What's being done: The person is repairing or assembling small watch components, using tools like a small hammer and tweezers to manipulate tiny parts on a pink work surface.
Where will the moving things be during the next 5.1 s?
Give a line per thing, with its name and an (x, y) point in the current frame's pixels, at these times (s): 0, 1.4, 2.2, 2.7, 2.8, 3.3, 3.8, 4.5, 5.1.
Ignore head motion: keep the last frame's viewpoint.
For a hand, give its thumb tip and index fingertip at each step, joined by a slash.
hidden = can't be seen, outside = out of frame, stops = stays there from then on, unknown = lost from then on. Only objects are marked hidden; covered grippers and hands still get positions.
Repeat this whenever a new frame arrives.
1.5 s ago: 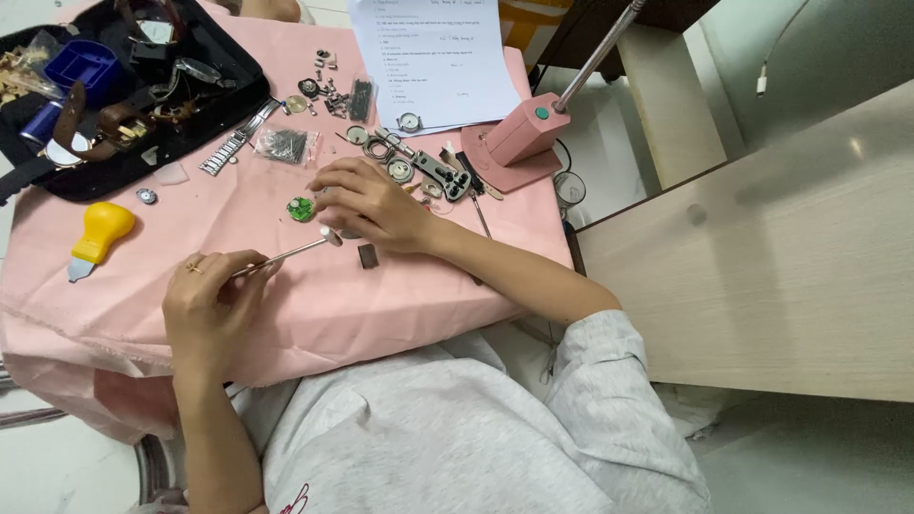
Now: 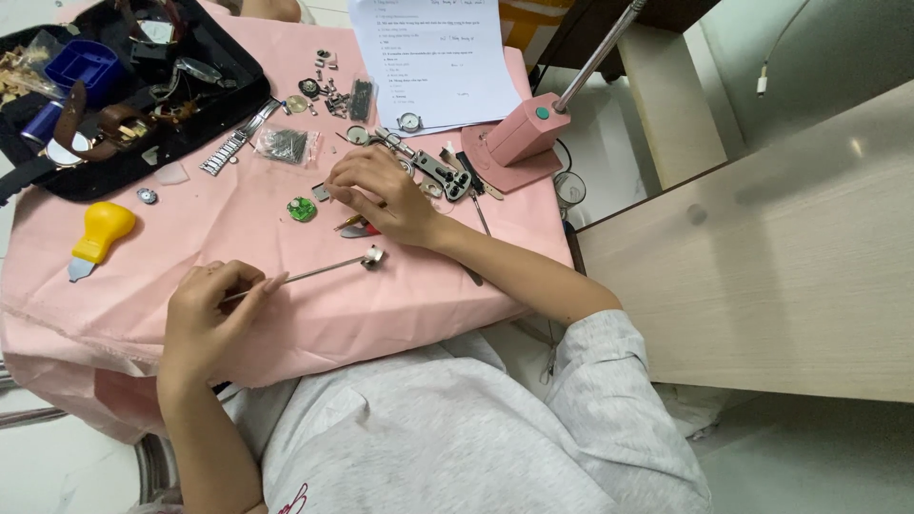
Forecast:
small metal watchmaker's hammer: (314, 271) (311, 270) (309, 262) (310, 259) (311, 259) (308, 259) (309, 260) (309, 260) (284, 241)
left hand: (272, 287)/(263, 287) (272, 282)/(260, 290) (273, 273)/(262, 286) (271, 270)/(262, 282) (273, 271)/(263, 282) (271, 273)/(259, 285) (269, 272)/(260, 284) (271, 272)/(260, 285) (224, 260)/(242, 277)
right hand: (335, 197)/(334, 197) (327, 210)/(329, 201) (332, 207)/(329, 200) (401, 380)/(394, 369) (417, 381)/(409, 372) (407, 349)/(384, 334) (398, 343)/(383, 331) (404, 342)/(387, 322) (371, 319)/(349, 315)

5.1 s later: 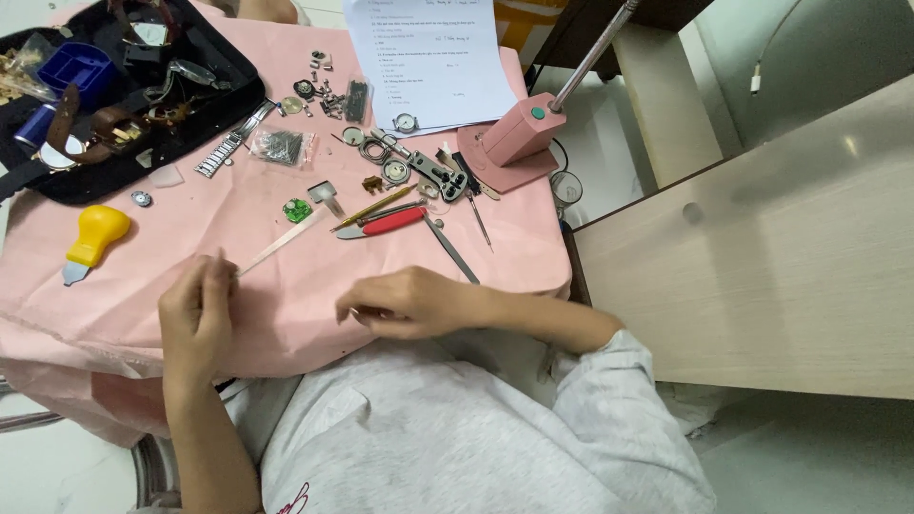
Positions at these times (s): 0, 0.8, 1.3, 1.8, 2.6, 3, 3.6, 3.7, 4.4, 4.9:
small metal watchmaker's hammer: (281, 241) (200, 217) (213, 222) (316, 207) (327, 204) (338, 223) stops
left hand: (221, 261)/(239, 277) (142, 268)/(181, 286) (154, 268)/(191, 286) (281, 275)/(301, 279) (519, 386)/(510, 383) (494, 364)/(491, 358) stops
right hand: (368, 320)/(346, 315) (302, 253)/(287, 246) (295, 262)/(292, 234) (301, 261)/(286, 240) (339, 177)/(371, 185) (344, 190)/(372, 200) (346, 193)/(369, 208) stops

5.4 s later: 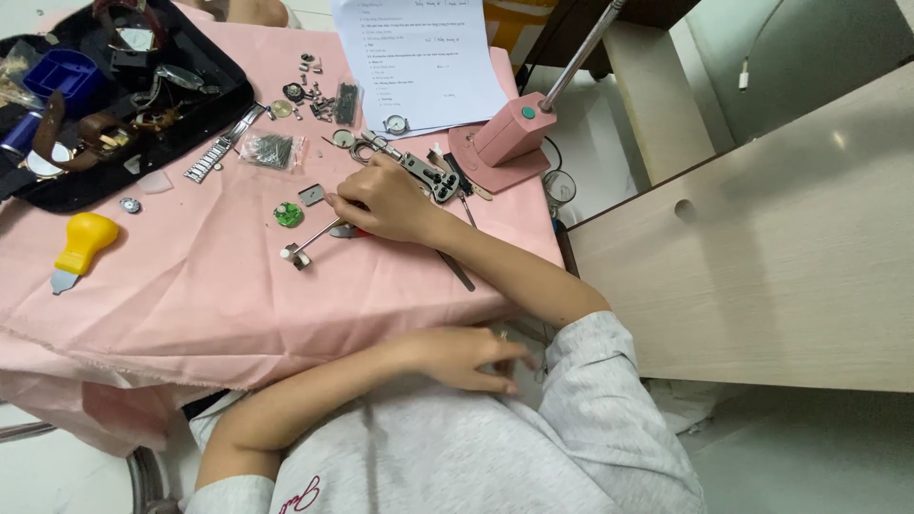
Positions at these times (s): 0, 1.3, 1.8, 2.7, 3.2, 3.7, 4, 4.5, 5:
left hand: (509, 390)/(526, 371) (349, 163)/(349, 119) stops

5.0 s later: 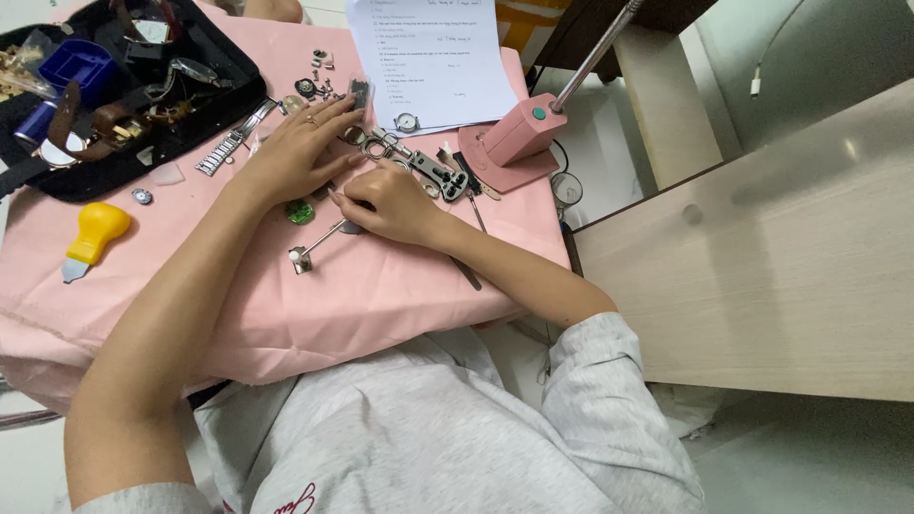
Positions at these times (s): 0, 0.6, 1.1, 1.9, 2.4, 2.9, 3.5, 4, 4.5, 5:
small metal watchmaker's hammer: (330, 233) (330, 229) (327, 226) (328, 234) (353, 220) (341, 227) (348, 218) (351, 219) (352, 225) (354, 226)
rectangular metal watch case: (300, 261) (300, 261) (300, 261) (300, 261) (314, 244) (328, 171) (349, 186) stops
right hand: (338, 198)/(356, 212) (340, 194)/(362, 208) (335, 196)/(361, 218) (337, 199)/(358, 214) (360, 179)/(378, 191) (351, 187)/(373, 200) (354, 179)/(355, 171) (352, 194)/(359, 184) (349, 195)/(363, 188) (350, 195)/(364, 193)

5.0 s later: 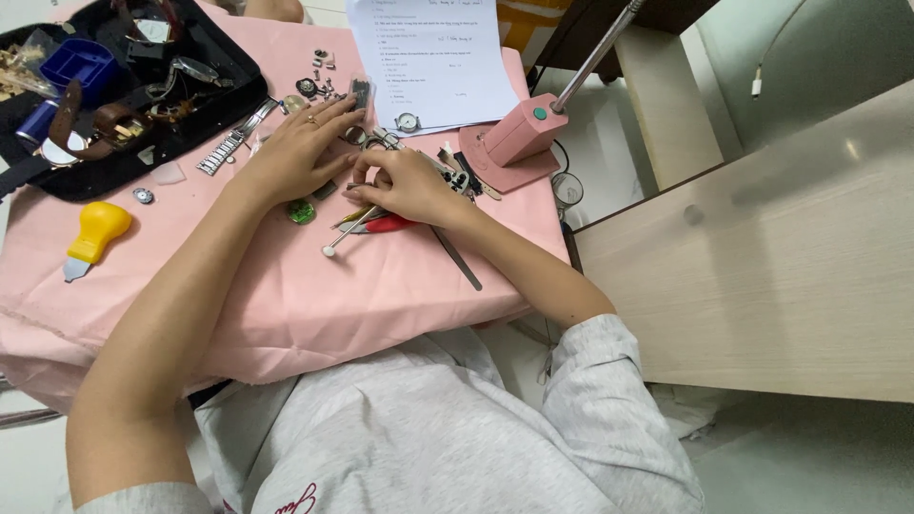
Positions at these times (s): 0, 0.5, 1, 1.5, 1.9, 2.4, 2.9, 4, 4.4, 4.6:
small metal watchmaker's hammer: (354, 226) (351, 275) (351, 247) (358, 222) (356, 220) (350, 227) (346, 233) stops
rectangular metal watch case: (354, 190) (340, 242) (329, 258) stops
right hand: (350, 195)/(364, 193) (334, 246)/(345, 239) (340, 214)/(348, 210) (355, 184)/(362, 179) (354, 178)/(360, 177) (348, 186)/(356, 190) (342, 190)/(347, 195) stops

